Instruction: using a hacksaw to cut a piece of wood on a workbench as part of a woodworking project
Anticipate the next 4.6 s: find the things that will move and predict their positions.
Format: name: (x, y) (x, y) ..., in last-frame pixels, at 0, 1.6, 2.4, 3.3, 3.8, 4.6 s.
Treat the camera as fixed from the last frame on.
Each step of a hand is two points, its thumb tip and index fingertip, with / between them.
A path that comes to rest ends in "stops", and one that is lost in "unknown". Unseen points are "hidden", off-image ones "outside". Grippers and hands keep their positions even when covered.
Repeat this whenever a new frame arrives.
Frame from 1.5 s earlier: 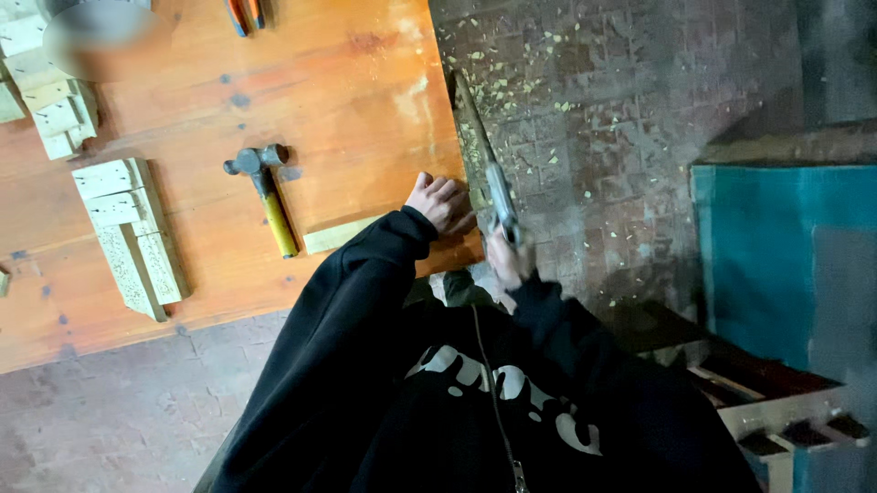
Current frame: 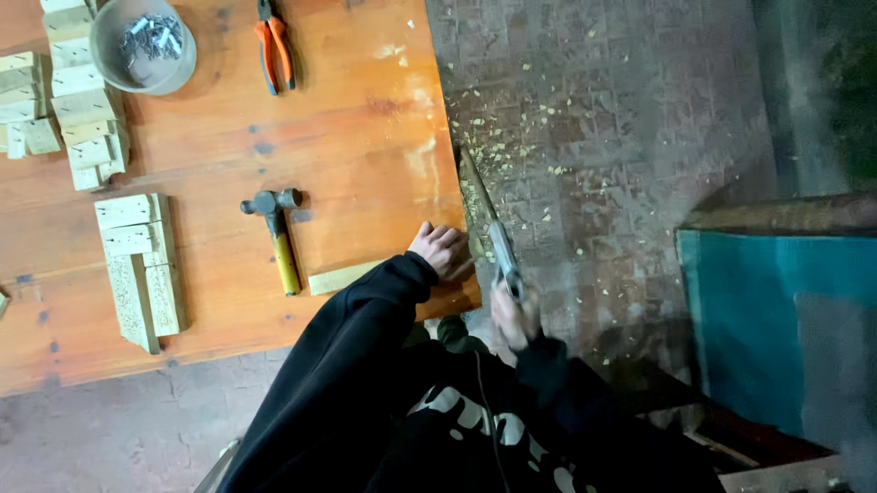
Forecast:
hacksaw with grey handle: (497, 237) (509, 260) (487, 211) (488, 207) (494, 235) (494, 245)
right hand: (503, 290)/(508, 300) (504, 311)/(506, 338) (484, 258)/(497, 262) (483, 252)/(486, 274) (490, 282)/(495, 302) (489, 297)/(496, 316)

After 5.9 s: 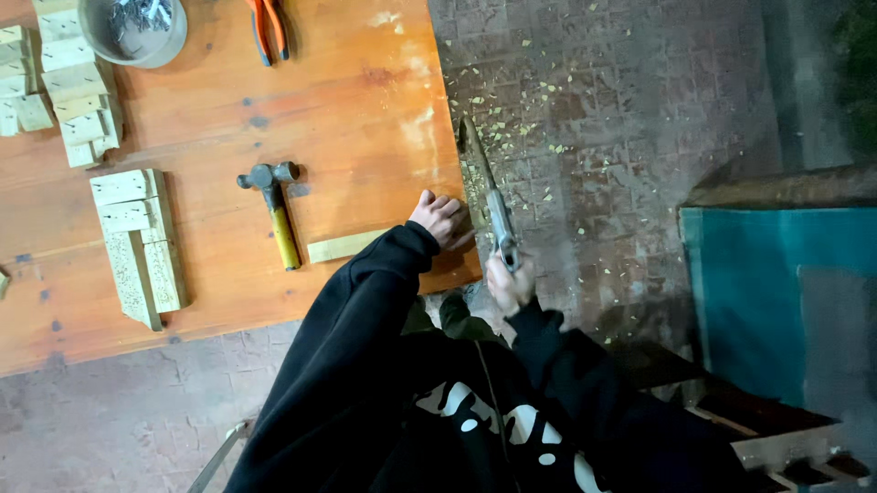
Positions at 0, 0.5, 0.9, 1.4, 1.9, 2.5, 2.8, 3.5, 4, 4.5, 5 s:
hacksaw with grey handle: (495, 203) (506, 215) (501, 210) (512, 247) (506, 231) (500, 213) (493, 202) (493, 200) (498, 221) (516, 225) (512, 233)
right hand: (483, 260)/(501, 272) (499, 270)/(508, 292) (495, 272)/(506, 292) (498, 271)/(509, 289) (499, 268)/(514, 291) (495, 264)/(502, 279) (487, 259)/(498, 275) (487, 256)/(496, 273) (494, 280)/(493, 294) (513, 298)/(515, 316) (507, 304)/(507, 321)

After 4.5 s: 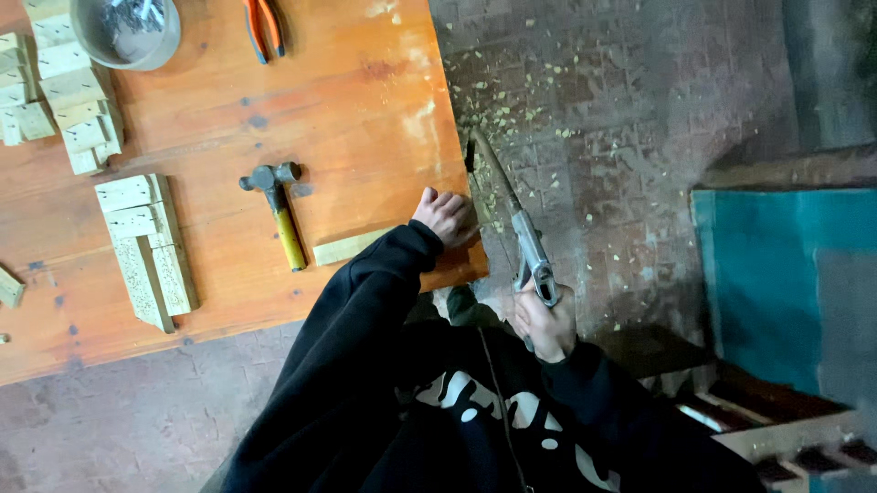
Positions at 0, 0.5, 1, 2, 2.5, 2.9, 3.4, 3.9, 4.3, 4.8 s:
hacksaw with grey handle: (521, 222) (516, 230) (508, 221) (512, 223) (506, 209) (502, 193) (507, 219) (505, 201) stops
right hand: (519, 296)/(521, 314) (513, 302)/(514, 319) (511, 280)/(509, 291) (503, 266)/(504, 279) (519, 277)/(520, 267) (499, 256)/(506, 268) (500, 275)/(511, 298) (495, 262)/(508, 284) (498, 259)/(508, 268) (501, 257)/(506, 270)

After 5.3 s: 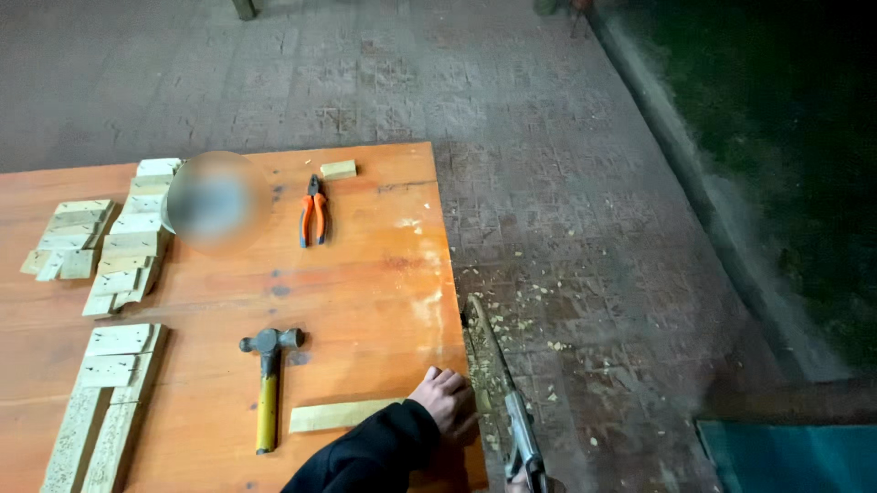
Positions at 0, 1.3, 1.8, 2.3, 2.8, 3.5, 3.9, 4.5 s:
right hand: (529, 445)/(532, 454) outside outside outside (505, 476)/outside (514, 464)/(530, 483) (503, 456)/(520, 478) (505, 455)/(525, 477)

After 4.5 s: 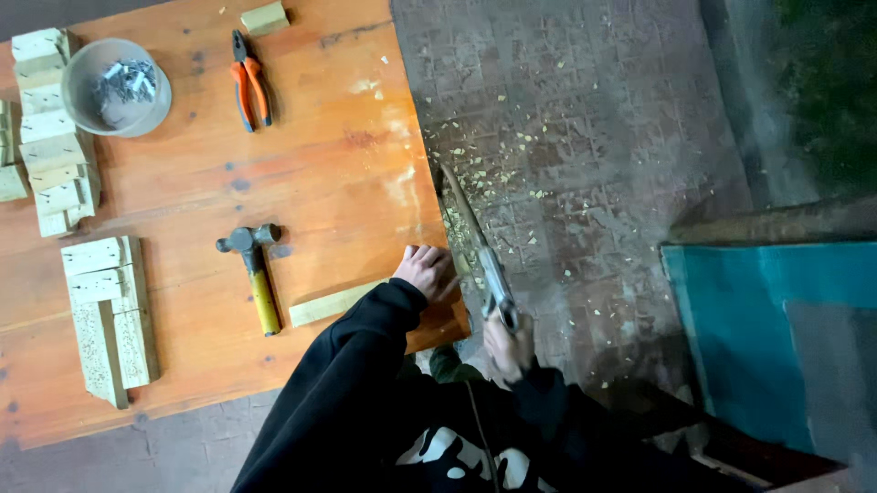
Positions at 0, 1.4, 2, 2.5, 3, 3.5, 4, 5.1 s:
hacksaw with grey handle: (486, 256) (482, 261) (482, 243) (493, 260) (497, 271) (479, 222) (480, 249) (486, 242)
right hand: (480, 316)/(498, 332) (475, 321)/(490, 334) (499, 303)/(498, 309) (513, 314)/(508, 319) (490, 329)/(501, 349) (470, 261)/(480, 281) (476, 299)/(494, 312) (477, 294)/(489, 303)

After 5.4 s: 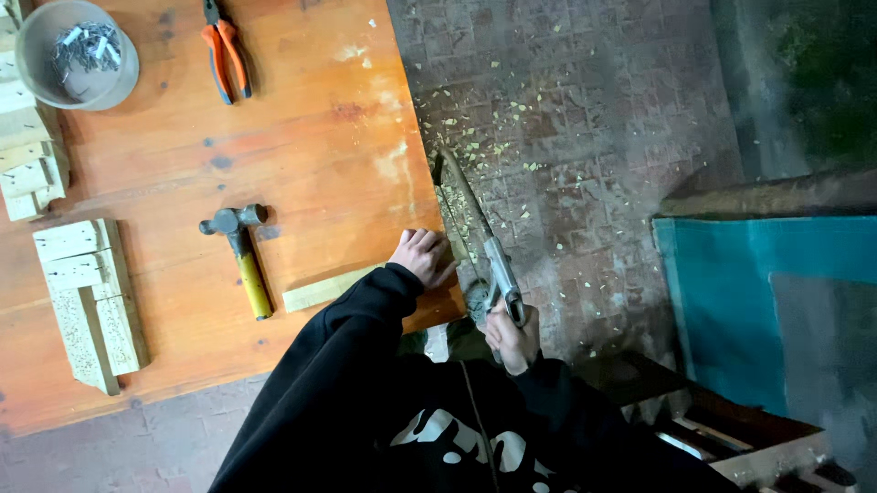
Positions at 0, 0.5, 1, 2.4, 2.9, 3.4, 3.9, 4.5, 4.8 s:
hacksaw with grey handle: (491, 246) (479, 223) (471, 223) (486, 242) (493, 256) (474, 227) (479, 229) (475, 234) (483, 237)
right hand: (482, 308)/(491, 321) (477, 276)/(483, 299) (469, 279)/(475, 290) (480, 297)/(488, 313) (486, 321)/(498, 347) (470, 283)/(478, 303) (472, 289)/(476, 301) (473, 295)/(475, 304) (476, 293)/(492, 319)

